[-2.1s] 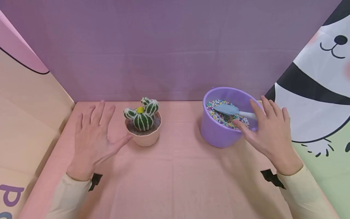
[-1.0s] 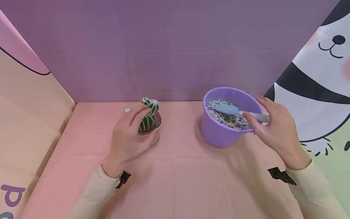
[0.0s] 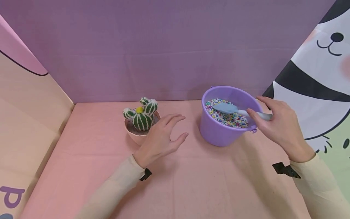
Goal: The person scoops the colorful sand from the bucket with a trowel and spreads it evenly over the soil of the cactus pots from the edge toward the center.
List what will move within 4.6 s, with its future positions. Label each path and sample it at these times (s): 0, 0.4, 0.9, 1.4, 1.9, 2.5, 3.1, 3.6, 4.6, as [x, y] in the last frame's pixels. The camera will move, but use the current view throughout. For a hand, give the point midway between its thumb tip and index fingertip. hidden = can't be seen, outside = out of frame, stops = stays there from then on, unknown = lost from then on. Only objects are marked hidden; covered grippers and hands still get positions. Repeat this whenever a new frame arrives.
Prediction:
light blue trowel: [235, 110] [235, 110] [235, 110] [235, 111] [236, 111] [238, 110] [251, 116] [240, 115] [239, 113]
left hand: [192, 125] [199, 120] [206, 114] [212, 109] [213, 109] stops
right hand: [256, 105] [255, 106] [256, 108] [250, 111] [244, 113] [248, 111] [260, 116] [249, 116] [249, 115]

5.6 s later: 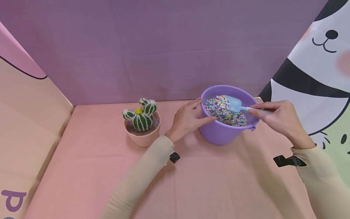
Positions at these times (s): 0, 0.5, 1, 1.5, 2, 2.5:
light blue trowel: [240, 108] [240, 108] [239, 107] [236, 107] [233, 107] [228, 107]
left hand: [214, 108] [214, 108] [210, 107] [205, 108] [199, 107] [194, 108]
right hand: [254, 110] [255, 110] [254, 108] [250, 108] [247, 109] [242, 109]

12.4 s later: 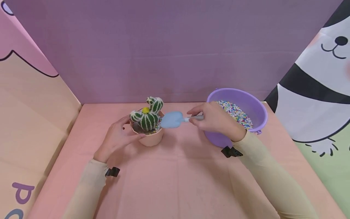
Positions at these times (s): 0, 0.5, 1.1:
light blue trowel: [182, 119] [188, 116] [199, 112]
left hand: [149, 124] [149, 124] [143, 117]
right hand: [196, 118] [199, 119] [212, 114]

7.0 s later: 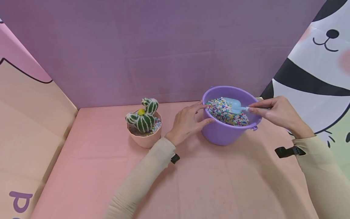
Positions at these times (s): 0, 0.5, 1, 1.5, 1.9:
left hand: [216, 113] [215, 112] [210, 109] [204, 108] unknown
right hand: [253, 109] [253, 110] [250, 110] [245, 111] unknown

